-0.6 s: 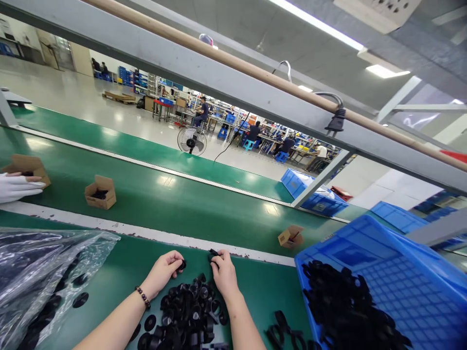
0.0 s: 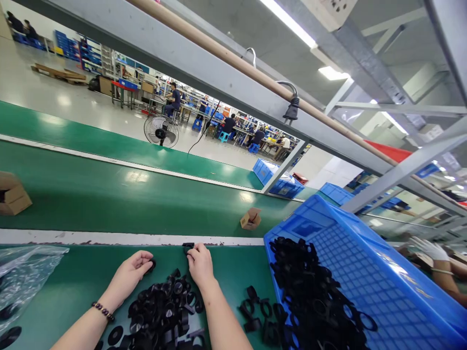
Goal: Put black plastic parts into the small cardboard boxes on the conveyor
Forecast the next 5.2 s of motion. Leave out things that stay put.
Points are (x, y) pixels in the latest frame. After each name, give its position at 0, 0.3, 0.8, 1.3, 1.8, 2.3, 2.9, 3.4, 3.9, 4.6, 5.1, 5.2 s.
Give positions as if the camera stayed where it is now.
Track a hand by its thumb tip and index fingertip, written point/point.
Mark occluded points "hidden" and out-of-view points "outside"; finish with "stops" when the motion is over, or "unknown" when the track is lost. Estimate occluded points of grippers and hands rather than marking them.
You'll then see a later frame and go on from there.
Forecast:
black plastic ring clamp: (188, 248) (228, 226) (236, 219) (227, 215) (217, 217) hidden hidden hidden hidden hidden hidden hidden
black round plastic cap: (152, 263) (151, 264) (153, 265) (152, 265) (151, 264) (170, 252) hidden hidden hidden hidden hidden hidden
left hand: (155, 260)/(153, 260) (155, 261)/(152, 262) (154, 261)/(151, 264) (154, 261)/(150, 264) (154, 260)/(150, 263) (156, 259)/(158, 258) (148, 254)/(151, 255) (163, 283)/(168, 280) (160, 278)/(161, 284) (157, 266)/(156, 267) (155, 264)/(157, 259) (153, 260)/(153, 255)
right hand: (191, 256)/(187, 255) (230, 231)/(226, 231) (241, 222)/(238, 222) (232, 218)/(230, 220) (220, 221)/(217, 218) (172, 250)/(172, 246) (196, 228)/(194, 227) (170, 278)/(167, 279) (180, 269)/(175, 274) (175, 261)/(173, 265) (173, 264)/(171, 269) (186, 262)/(183, 266)

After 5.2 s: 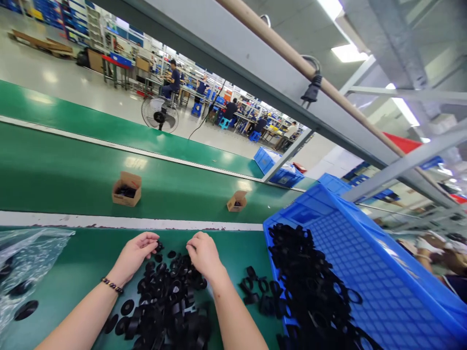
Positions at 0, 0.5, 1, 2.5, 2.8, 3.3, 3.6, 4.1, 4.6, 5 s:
black plastic ring clamp: hidden (246, 257) (219, 199) hidden hidden hidden hidden hidden hidden hidden
black round plastic cap: hidden hidden hidden hidden hidden hidden (161, 255) (156, 243) stops
black plastic ring clamp: hidden hidden hidden hidden hidden hidden hidden hidden (229, 253) (197, 237)
left hand: (160, 243)/(159, 238) (157, 238)/(156, 236) (157, 237)/(156, 235) (153, 236)/(157, 237) (155, 244)/(162, 243) (158, 254)/(161, 257) (159, 251)/(162, 255) (158, 242)/(157, 243) (158, 241)/(157, 240) (158, 241)/(158, 239)
right hand: (191, 245)/(189, 248) (245, 253)/(246, 259) (222, 203)/(218, 203) (197, 190)/(198, 186) (195, 211)/(194, 209) (174, 252)/(171, 247) (175, 249)/(172, 247) (248, 251)/(247, 254) (233, 257)/(229, 257) (192, 239)/(191, 231)

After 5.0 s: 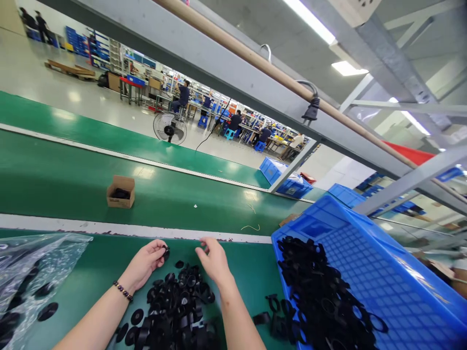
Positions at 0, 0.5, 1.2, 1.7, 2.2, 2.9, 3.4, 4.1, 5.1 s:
black round plastic cap: (166, 252) (172, 257) (172, 260) (174, 258) (171, 257) (170, 258) (170, 259) (175, 254) hidden
black plastic ring clamp: (204, 248) (215, 248) (215, 248) (215, 248) (215, 245) (252, 215) hidden hidden hidden
left hand: (168, 250)/(167, 248) (174, 253)/(172, 256) (171, 258)/(170, 261) (172, 259)/(176, 260) (169, 257)/(169, 262) (171, 257)/(170, 261) (172, 258)/(169, 261) (174, 257)/(175, 258) (155, 238)/(159, 241)
right hand: (200, 250)/(198, 242) (177, 264)/(174, 262) (182, 261)/(182, 262) (178, 261)/(176, 261) (212, 247)/(216, 247) (254, 218)/(251, 216) (236, 224)/(232, 217) (177, 258)/(174, 252) (175, 260)/(171, 261)

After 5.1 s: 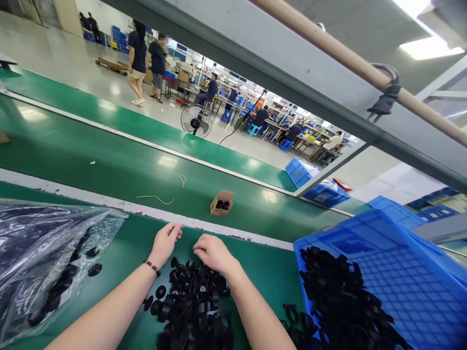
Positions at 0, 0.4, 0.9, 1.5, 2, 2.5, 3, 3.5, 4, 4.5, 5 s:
black round plastic cap: hidden (176, 260) (195, 238) (193, 240) (193, 244) (192, 247) (193, 249) (193, 250) (193, 246) (200, 247) (242, 208)
black plastic ring clamp: hidden hidden hidden hidden hidden (278, 282) (276, 243) (266, 219) hidden hidden hidden
left hand: (181, 226)/(184, 229) (181, 225)/(184, 229) (195, 239)/(192, 250) (192, 238)/(191, 246) (194, 244)/(190, 248) (194, 246)/(190, 250) (195, 249)/(190, 251) (194, 248)/(188, 253) (193, 246)/(188, 250) (198, 250)/(199, 248) (193, 242)/(195, 240)
right hand: (197, 250)/(193, 250) (178, 263)/(177, 263) (199, 242)/(195, 242) (199, 241)/(195, 245) (239, 268)/(234, 268) (281, 286)/(278, 287) (278, 250)/(272, 250) (270, 223)/(267, 221) (260, 226)/(258, 216) (203, 248)/(200, 244) (245, 212)/(241, 203)

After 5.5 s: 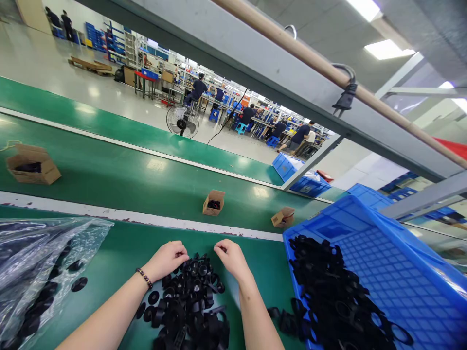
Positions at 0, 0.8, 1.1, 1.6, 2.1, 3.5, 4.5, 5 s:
black round plastic cap: hidden (181, 258) (177, 251) (178, 247) (178, 249) (221, 203) hidden hidden
black plastic ring clamp: hidden (270, 316) (252, 269) (237, 258) (236, 253) hidden hidden hidden
left hand: (187, 255)/(185, 260) (184, 251)/(184, 256) (185, 254)/(186, 245) (180, 247)/(183, 245) (179, 248)/(179, 251) (182, 237)/(185, 235) (181, 255)/(180, 259) (186, 247)/(185, 247)
right hand: (218, 248)/(214, 250) (280, 316)/(273, 312) (258, 274)/(257, 278) (239, 264)/(239, 267) (243, 258)/(238, 259) (222, 205)/(220, 199) (195, 243)/(192, 244) (195, 249)/(186, 246)

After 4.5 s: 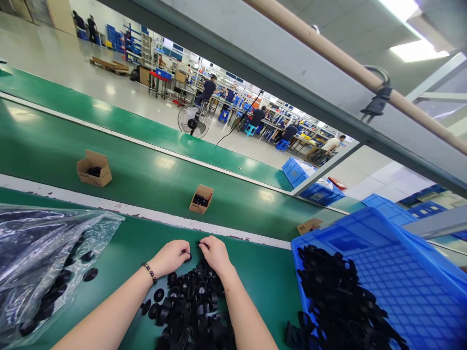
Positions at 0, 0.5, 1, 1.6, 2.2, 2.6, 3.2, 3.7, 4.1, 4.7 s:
small black plastic knob: (199, 244) (195, 244) (195, 254) (195, 256) (196, 255) (197, 255) (196, 253) (198, 248) (242, 207) hidden
black plastic ring clamp: hidden hidden hidden (256, 305) (254, 267) (273, 225) hidden hidden hidden hidden
black plastic ring clamp: hidden hidden hidden (260, 317) (253, 305) (253, 305) (253, 305) (253, 305) (253, 305) hidden
left hand: (188, 255)/(187, 259) (193, 248)/(192, 248) (193, 253)/(188, 255) (193, 254)/(189, 255) (194, 254)/(188, 256) (195, 253)/(189, 257) (194, 253)/(189, 257) (196, 249)/(194, 251) (191, 243)/(192, 242) (191, 252)/(196, 252)
right hand: (202, 245)/(199, 245) (202, 250)/(193, 247) (253, 283)/(248, 282) (269, 306)/(258, 303) (258, 275)/(256, 272) (274, 232)/(269, 231) (257, 221)/(252, 218) (193, 256)/(192, 245) (245, 209)/(246, 204) (215, 256)/(210, 253)

